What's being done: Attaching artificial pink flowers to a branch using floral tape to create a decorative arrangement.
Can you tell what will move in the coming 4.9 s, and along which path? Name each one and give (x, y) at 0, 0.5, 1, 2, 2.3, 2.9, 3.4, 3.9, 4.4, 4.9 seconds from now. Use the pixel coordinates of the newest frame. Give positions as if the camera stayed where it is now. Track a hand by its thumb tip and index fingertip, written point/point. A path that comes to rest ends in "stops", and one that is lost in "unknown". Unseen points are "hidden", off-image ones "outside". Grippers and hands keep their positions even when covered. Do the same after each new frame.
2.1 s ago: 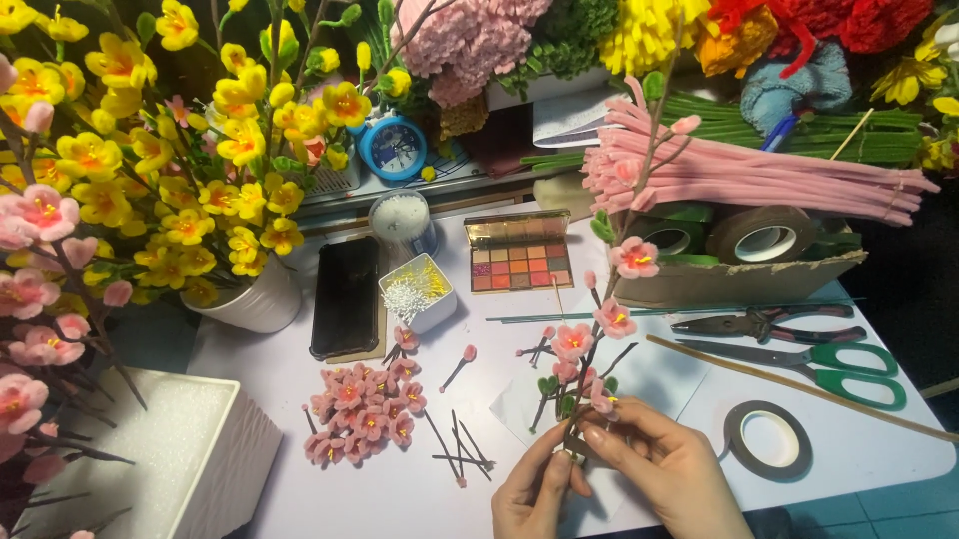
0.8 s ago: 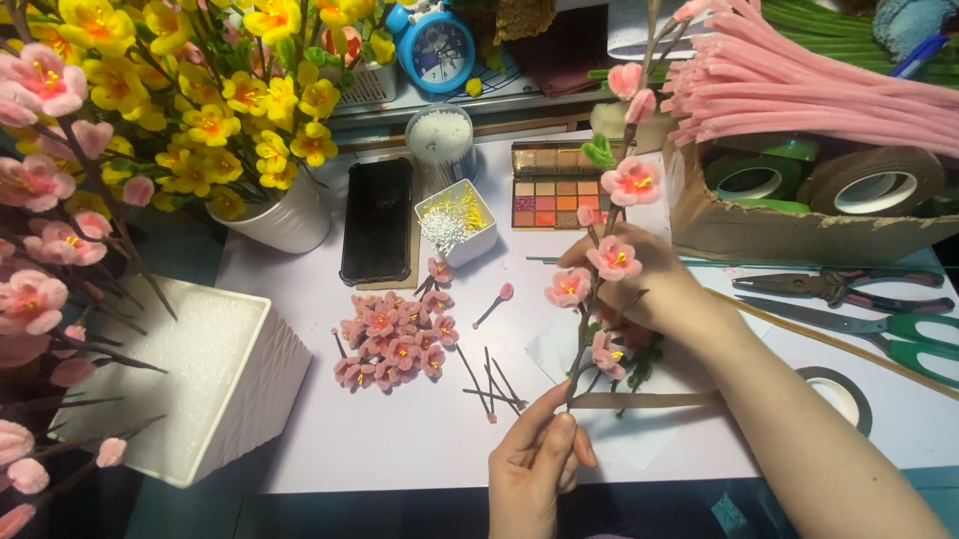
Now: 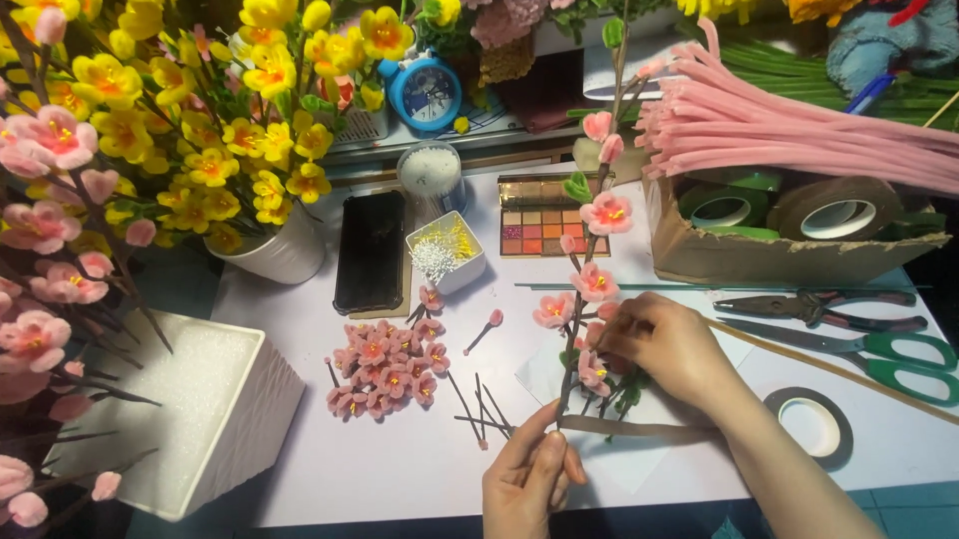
pink blossom branch: (589, 255) (588, 254) (598, 249) (624, 254) (627, 252) (600, 248) (615, 257) (615, 253) (629, 260) (645, 257)
pink flower bud on a stem: (607, 311) (606, 310) (594, 333) (573, 389) (568, 390) (563, 390) (569, 392) (573, 388) (578, 387) (585, 378)
left hand: (556, 439)/(560, 402) (555, 439)/(558, 401) (564, 436)/(569, 397) (576, 444)/(577, 412) (593, 451)/(578, 416) (571, 438)/(572, 413) (577, 437)/(581, 412) (578, 434)/(584, 430) (588, 441)/(584, 444) (588, 435)/(589, 427)
right hand: (597, 338)/(602, 340) (598, 354)/(591, 345) (607, 400)/(615, 363) (586, 417)/(637, 387) (583, 414)/(632, 388) (587, 424)/(591, 398) (582, 413)/(570, 394) (576, 420)/(581, 401) (583, 414)/(585, 401) (588, 405)/(592, 404)

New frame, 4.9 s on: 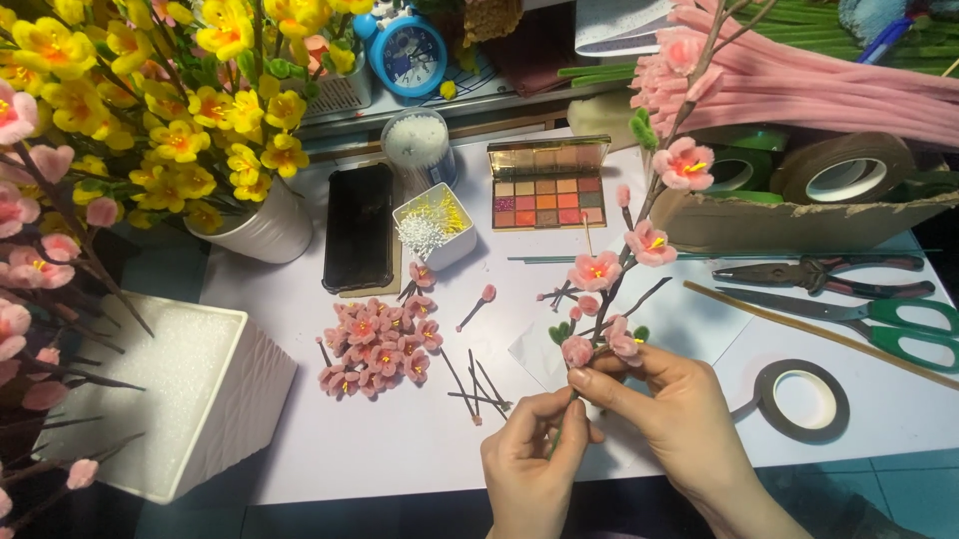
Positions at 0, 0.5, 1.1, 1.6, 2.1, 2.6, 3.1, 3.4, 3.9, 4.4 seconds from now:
pink blossom branch: (640, 225) (624, 222) (658, 241) (623, 219) (644, 222) (648, 228) (681, 240) (689, 233) (722, 246) (687, 223)
pink flower bud on a stem: (577, 352) (574, 346) (582, 348) (581, 348) (580, 345) (581, 350) (603, 371) (607, 343) (613, 338) (619, 333)
left hand: (580, 410)/(581, 402) (574, 402)/(588, 407) (573, 412)/(584, 398) (570, 400)/(588, 407) (578, 405)/(590, 408) (579, 408)/(591, 417) (595, 425)/(606, 448) (592, 398)/(587, 385) (594, 419)/(611, 433) (591, 401)/(601, 385)
right hand: (580, 379)/(584, 378) (583, 388)/(588, 382) (590, 393)/(590, 383) (593, 389)/(588, 384) (594, 391)/(592, 387) (593, 400)/(597, 385) (618, 420)/(604, 405) (615, 392)/(609, 377) (615, 412)/(600, 388) (609, 383)/(602, 377)

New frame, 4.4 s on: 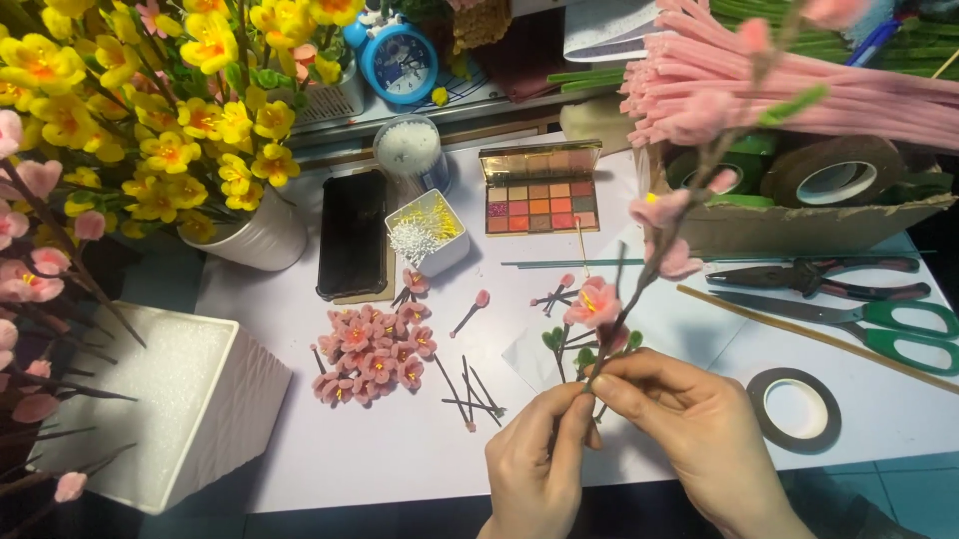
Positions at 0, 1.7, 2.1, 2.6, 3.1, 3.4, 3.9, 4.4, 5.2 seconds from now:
pink blossom branch: (677, 225) (638, 213) (660, 197) (636, 166) (634, 181) (633, 207) (615, 229) (604, 232) (649, 198)
pink flower bud on a stem: (611, 335) (568, 355) (580, 317) (584, 312) (586, 314) (587, 315) (612, 334) hidden hidden
left hand: (583, 405)/(594, 389) (577, 368)/(553, 332) (586, 396)/(583, 407) unknown
right hand: (602, 386)/(596, 380) (596, 393)/(587, 385) (597, 374)/(599, 369) (593, 358)/(590, 352) (585, 367)/(576, 361) (592, 382)/(585, 377) (588, 385)/(585, 378) (589, 378)/(580, 370) (589, 380)/(589, 382)

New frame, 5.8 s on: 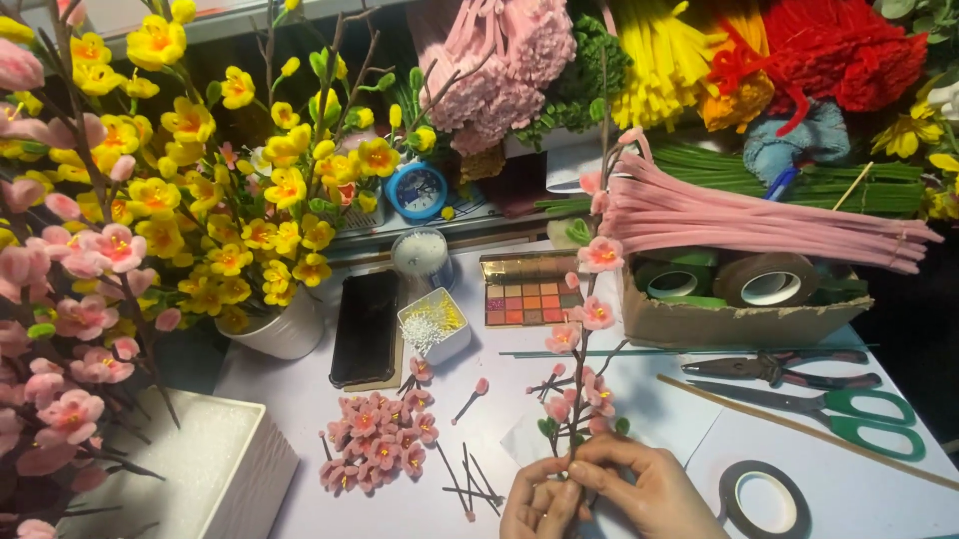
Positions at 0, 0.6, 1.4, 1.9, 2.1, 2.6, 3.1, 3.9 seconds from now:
pink blossom branch: (589, 292) (580, 298) (580, 305) (573, 326) (580, 324) (576, 328) (570, 328) (557, 317)
pink flower bud on a stem: (559, 407) (553, 430) (555, 429) (542, 421) (546, 429) (542, 447) (535, 445) (528, 432)
open pink blossom on a stem: hidden hidden hidden hidden hidden (416, 430) (414, 431) (525, 409)
left hand: (575, 483)/(572, 469) (561, 493)/(558, 457) (554, 485)/(560, 455) (548, 481)/(559, 455) (550, 489)/(560, 464) (545, 505)/(556, 484) (540, 505)/(549, 485) (527, 488)/(531, 455)
right hand: (575, 469)/(569, 472) (561, 483)/(552, 492) (564, 481)/(570, 499) (578, 462)/(564, 452) (568, 433)/(558, 425) (430, 427)/(417, 417) (418, 428)/(412, 421) (552, 398)/(520, 421)

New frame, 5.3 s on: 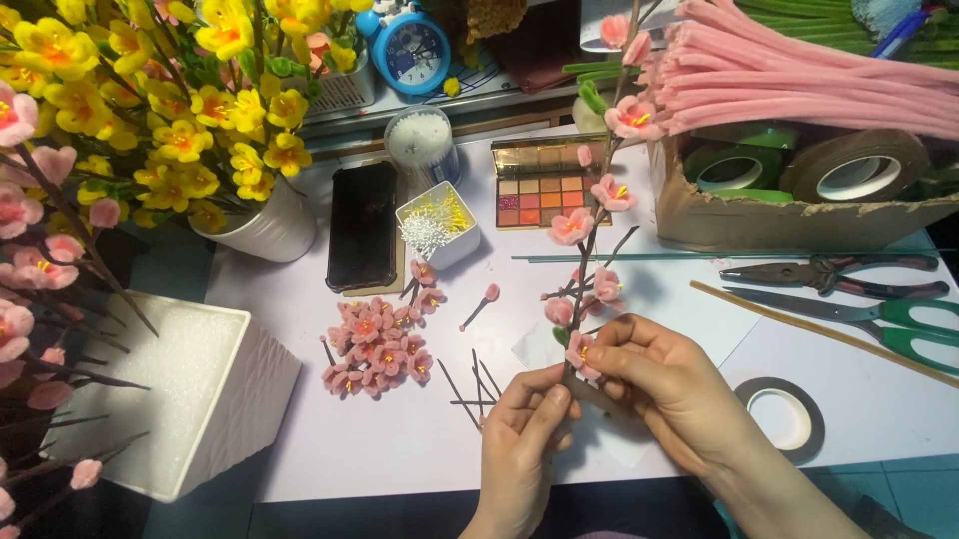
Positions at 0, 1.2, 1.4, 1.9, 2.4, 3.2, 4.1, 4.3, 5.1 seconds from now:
pink blossom branch: (598, 210) (616, 210) (618, 212) (627, 216) (636, 217) (623, 214) stops
pink flower bud on a stem: (559, 311) (569, 313) (573, 313) (580, 318) (586, 322) (582, 315) (571, 308) (581, 304) (577, 301)
open pink blossom on a stem: (584, 353) (591, 348) (592, 351) (598, 359) (603, 365) (600, 363) (594, 359) (601, 351) (592, 349)
left hand: (562, 392)/(569, 375) (569, 390)/(580, 379) (572, 392)/(582, 380) (576, 392)/(582, 384) (581, 399)/(585, 386) (581, 393)/(590, 380) (575, 390)/(575, 382) (578, 380)/(586, 387) (574, 381)/(585, 392)
right hand: (589, 355)/(603, 350) (577, 372)/(584, 361) (577, 374)/(587, 367) (611, 321)/(617, 312) (609, 324)/(631, 328) (603, 362)/(612, 354) (598, 389)/(586, 365) (604, 378)/(596, 381) (599, 382)/(599, 364)

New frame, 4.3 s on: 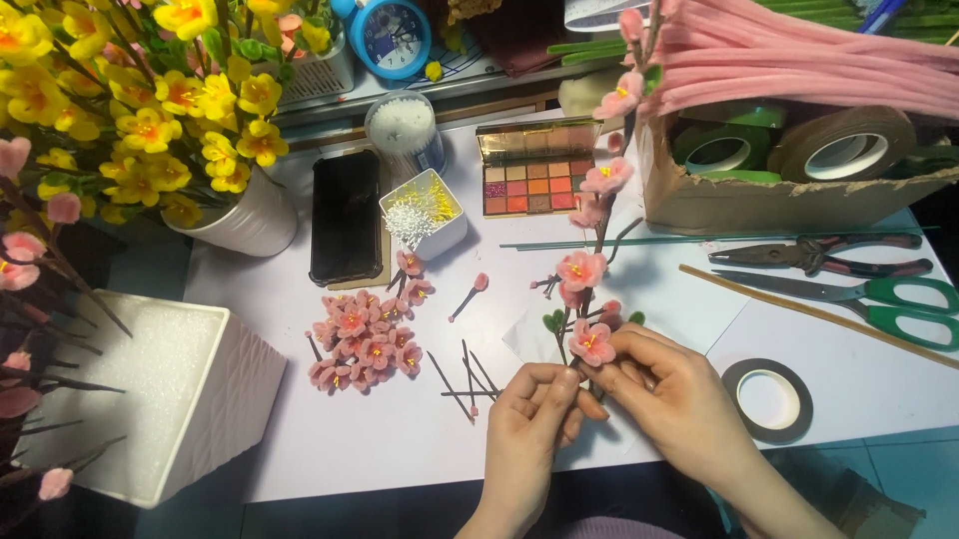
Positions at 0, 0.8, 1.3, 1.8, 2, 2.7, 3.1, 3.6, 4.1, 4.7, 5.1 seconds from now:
pink blossom branch: (605, 202) (611, 205) (605, 202) (605, 205) (617, 207) (650, 208) (638, 203) (653, 203) (666, 201) (685, 201) (670, 200)
pink flower bud on a stem: (571, 295) (567, 293) (566, 289) (564, 289) (572, 288) (607, 296) (593, 294) (603, 298) (594, 292) (609, 274) (597, 269)
left hand: (570, 373)/(578, 379) (566, 374)/(577, 384) (566, 374)/(580, 378) (563, 373)/(575, 381) (570, 372)/(574, 386) (581, 384)/(579, 400) (575, 384)/(574, 401) (576, 381)/(577, 399) (592, 389)/(598, 412) (581, 386)/(591, 378) (579, 380)/(591, 372)
right hand: (596, 370)/(588, 373) (591, 374)/(590, 356) (592, 372)/(597, 349) (584, 366)/(584, 360) (580, 357)/(576, 357) (587, 371)/(602, 372) (589, 383)/(583, 369) (601, 383)/(606, 385) (610, 386)/(598, 386) (599, 370)/(594, 365) (593, 369)/(583, 357)

